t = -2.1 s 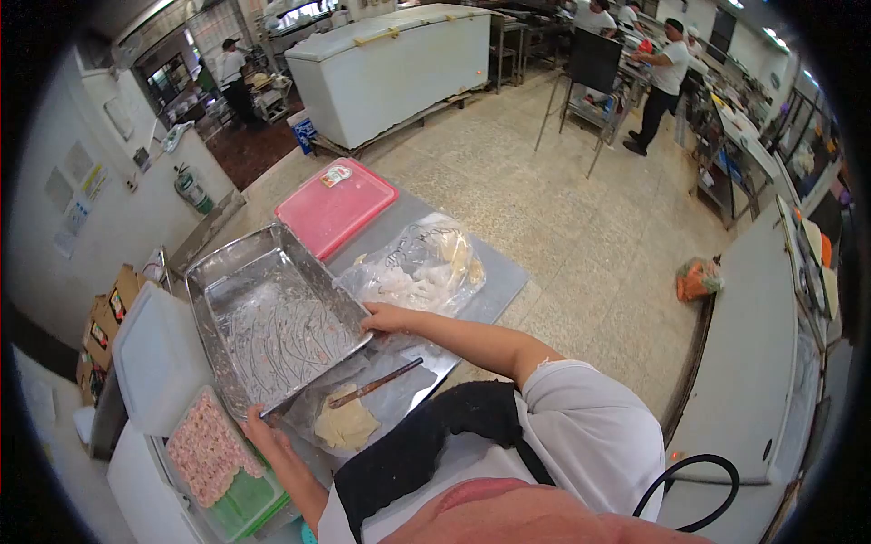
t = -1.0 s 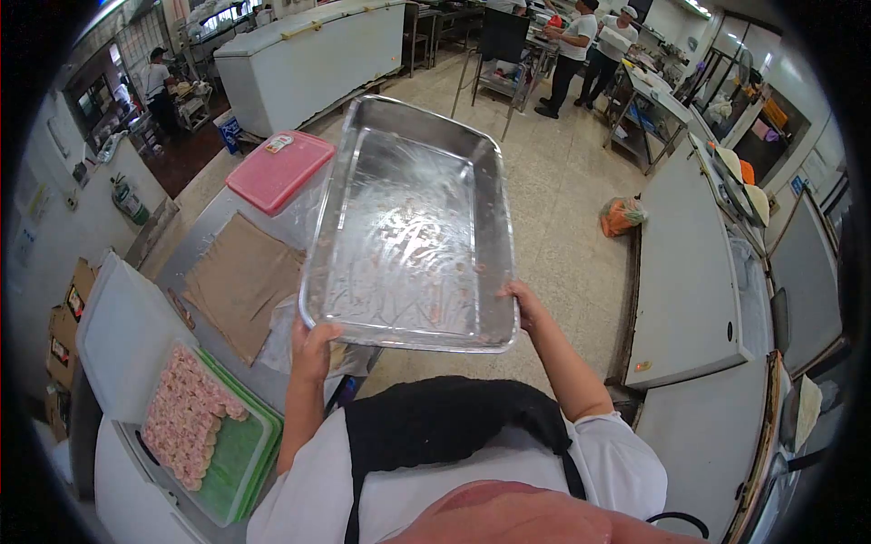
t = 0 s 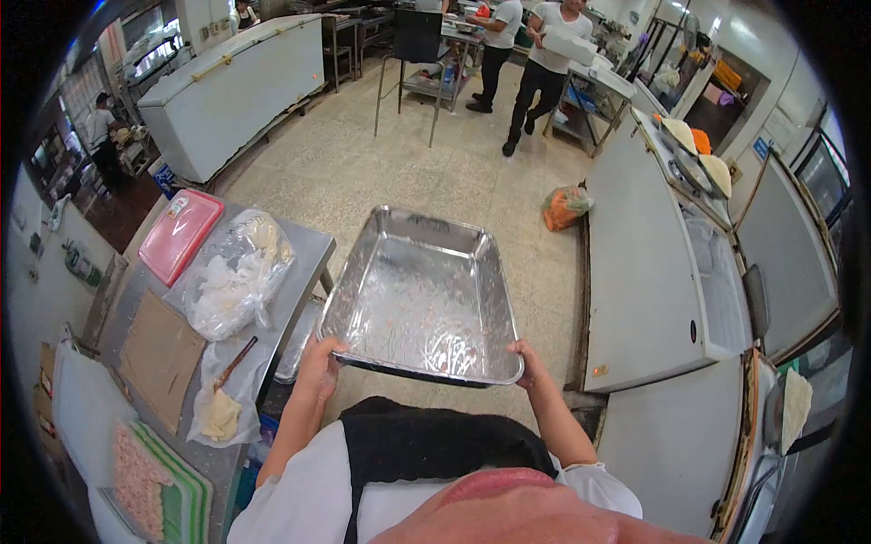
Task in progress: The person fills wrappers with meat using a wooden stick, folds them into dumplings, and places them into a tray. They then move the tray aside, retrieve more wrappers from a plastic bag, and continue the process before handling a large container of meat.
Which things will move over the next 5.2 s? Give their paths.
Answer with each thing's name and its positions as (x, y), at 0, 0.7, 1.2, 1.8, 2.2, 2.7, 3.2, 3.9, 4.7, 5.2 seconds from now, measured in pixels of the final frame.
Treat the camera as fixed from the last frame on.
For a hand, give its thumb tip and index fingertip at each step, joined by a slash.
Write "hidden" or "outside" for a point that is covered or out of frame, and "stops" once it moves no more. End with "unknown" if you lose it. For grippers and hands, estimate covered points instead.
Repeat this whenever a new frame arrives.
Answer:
empty steel tray: (422, 299) (290, 260) (300, 216) (342, 205) (337, 210) (299, 204) (246, 227) (227, 253) outside hidden
left hand: (339, 341)/(337, 312) (207, 336)/(204, 305) (240, 270)/(232, 252) (292, 223)/(288, 226) (284, 220)/(286, 221) (249, 235)/(238, 228) (235, 290)/(201, 287) (282, 331)/(246, 333) outside unknown
right hand: (506, 341)/(493, 334) (381, 295)/(377, 277) (386, 211)/(381, 219) (403, 171)/(391, 187) (398, 179)/(385, 195) (377, 177)/(374, 183) (335, 174)/(315, 175) (318, 168)/(285, 175) (204, 239)/(189, 254) (214, 233)/(205, 236)

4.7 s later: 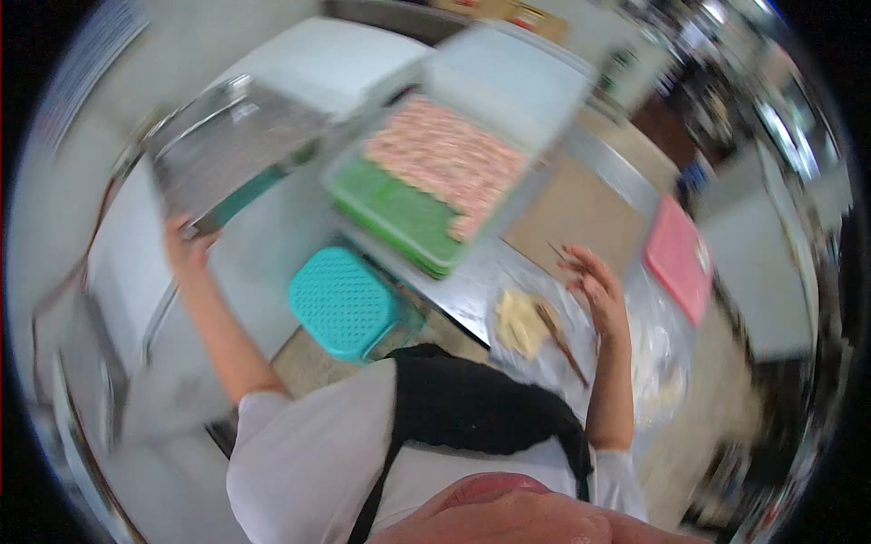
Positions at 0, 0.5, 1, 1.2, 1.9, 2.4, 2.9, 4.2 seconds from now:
empty steel tray: (234, 152) (197, 142) stops
brown cloth: (577, 220) (577, 220) (570, 218) (563, 214) (565, 218) (551, 216) (545, 210) (547, 209)
left hand: (192, 221)/(185, 212) (172, 142)/(161, 149) (570, 264)/(578, 229) (553, 272)/(569, 236) (558, 275)/(572, 241) (498, 232)/(505, 221) (484, 246)/(483, 221) (362, 157)/(351, 128)
right hand: (584, 278)/(574, 246) (591, 293)/(593, 272) (702, 386)/(705, 369) (700, 398)/(695, 396) (646, 401)/(640, 403) (679, 323)/(684, 308) (546, 283)/(556, 287) (503, 334)/(527, 309)

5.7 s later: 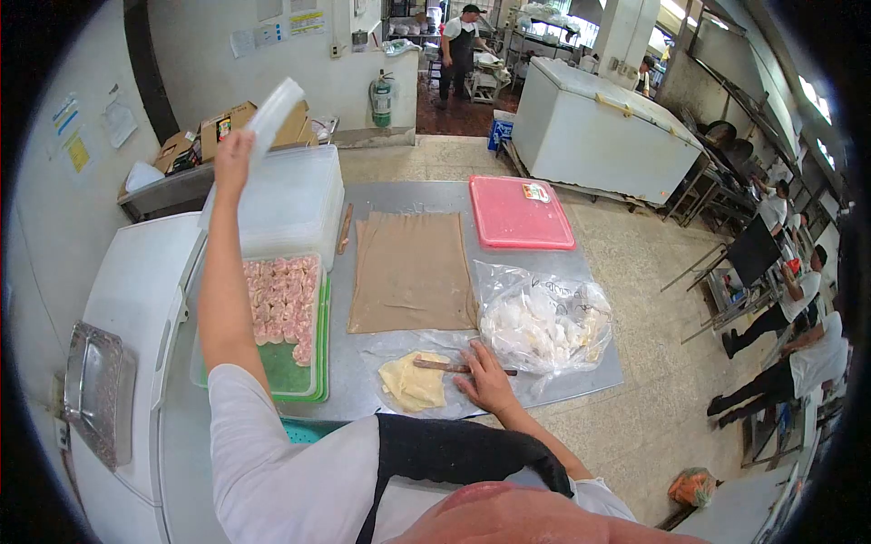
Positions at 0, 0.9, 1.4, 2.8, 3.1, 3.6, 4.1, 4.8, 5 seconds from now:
translucent plastic lid: (271, 122) (571, 255) (615, 265) (281, 177) (227, 201) (171, 230) hidden hidden hidden
translucent plastic lid: (275, 126) (550, 256) (567, 262) (583, 242) (499, 230) (233, 119) (253, 186) (244, 185) (244, 185)
left hand: (249, 129)/(248, 137) (627, 291)/(625, 279) (648, 291)/(648, 283) (263, 224)/(257, 206) (287, 234)/(281, 211) (199, 333)/(180, 301) (190, 403)/(167, 385) (361, 388)/(364, 376) (390, 406)/(394, 385)
right hand: (458, 376)/(465, 349) (599, 300)/(592, 304) (635, 299)/(620, 298) (685, 309)/(686, 291) (625, 266)/(621, 255) (217, 186)/(220, 166) (288, 205)/(280, 185) (440, 390)/(444, 367) (452, 415)/(455, 394)

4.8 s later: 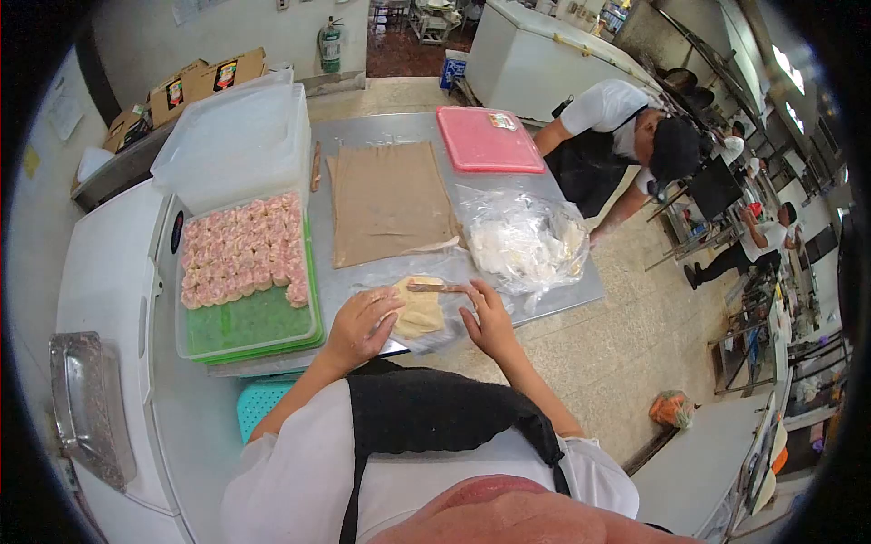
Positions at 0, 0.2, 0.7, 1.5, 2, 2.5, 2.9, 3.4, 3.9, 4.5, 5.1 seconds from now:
left hand: (392, 314)/(397, 298) (428, 327)/(431, 302) (394, 524)/(364, 513) outside unknown
right hand: (462, 307)/(465, 282) (479, 331)/(481, 308) (433, 472)/(414, 459) outside outside (159, 541)/(150, 534) (99, 473)/(93, 465) (98, 439)/(88, 432) (151, 433)/(144, 426) (337, 410)/(347, 402) (265, 469)/(266, 457)

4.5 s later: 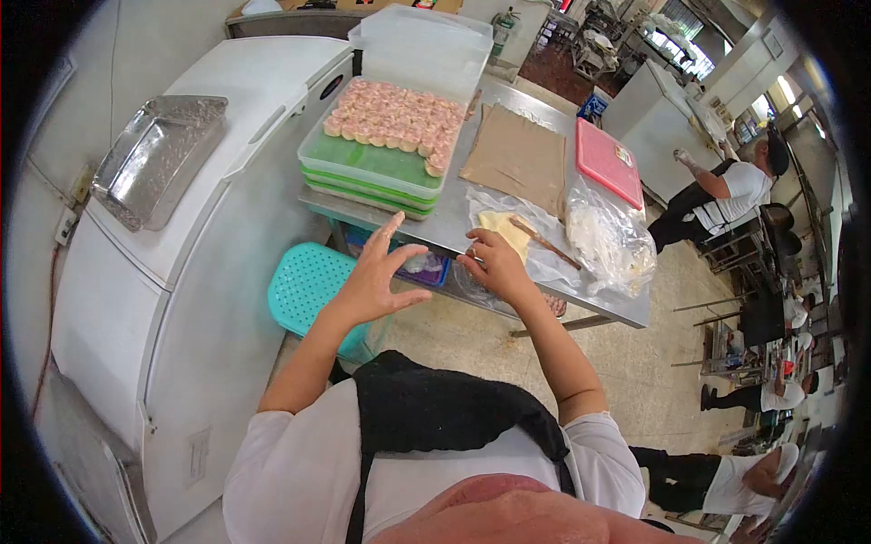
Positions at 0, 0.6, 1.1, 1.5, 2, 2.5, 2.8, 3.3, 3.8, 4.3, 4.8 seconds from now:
left hand: (425, 291)/(423, 246) (340, 305)/(336, 288) (160, 223)/(143, 200) (160, 177)/(157, 169) (163, 197)/(159, 171) (213, 193)/(196, 153) (209, 207)/(184, 171) (162, 231)/(147, 208) (174, 234)/(165, 217) (174, 242)/(148, 215) (185, 237)/(147, 211)
right hand: (463, 256)/(473, 255) (382, 260)/(391, 251) (246, 268)/(233, 239) (211, 230)/(214, 221) (207, 175)/(194, 160) (211, 160)/(200, 144) (215, 180)/(207, 170) (196, 179)/(182, 153) (212, 193)/(201, 170) (204, 188)/(180, 173) (200, 181)/(186, 170)

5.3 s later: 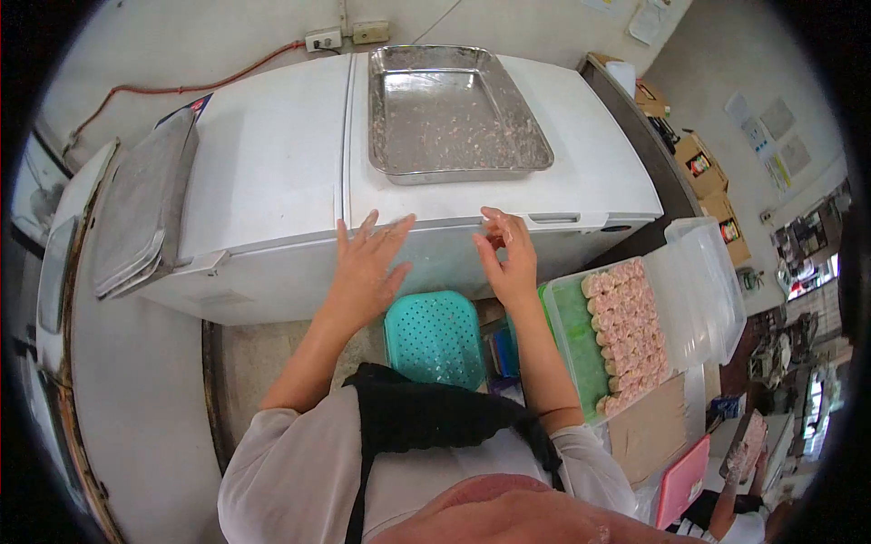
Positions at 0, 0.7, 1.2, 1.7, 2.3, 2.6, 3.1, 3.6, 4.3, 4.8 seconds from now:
steel tray of ground meat: (746, 446) (746, 446) (746, 446) (746, 446) (746, 446) (746, 446) (693, 450) (686, 435) (662, 439) (654, 430)
wooden stick: (587, 501) (587, 501) (587, 501) (587, 501) (587, 501) (587, 501) (587, 501) (587, 501) (587, 501) (607, 492)
left hand: (406, 266)/(406, 215) (436, 273)/(447, 229) (444, 287)/(454, 241) (510, 327)/(537, 259) (557, 480)/(611, 465) (597, 487)/(628, 478) (647, 422)/(655, 418) (646, 423)/(651, 422) (606, 457)/(618, 452) (578, 475)/(591, 471)
right hand: (477, 232)/(483, 215) (488, 239)/(492, 234) (486, 247)/(492, 239) (536, 290)/(565, 268) (585, 501)/(612, 508) (602, 524)/(610, 522) (650, 483)/(657, 478) (647, 470)/(654, 473) (619, 495)/(627, 496) (599, 503)/(601, 502)

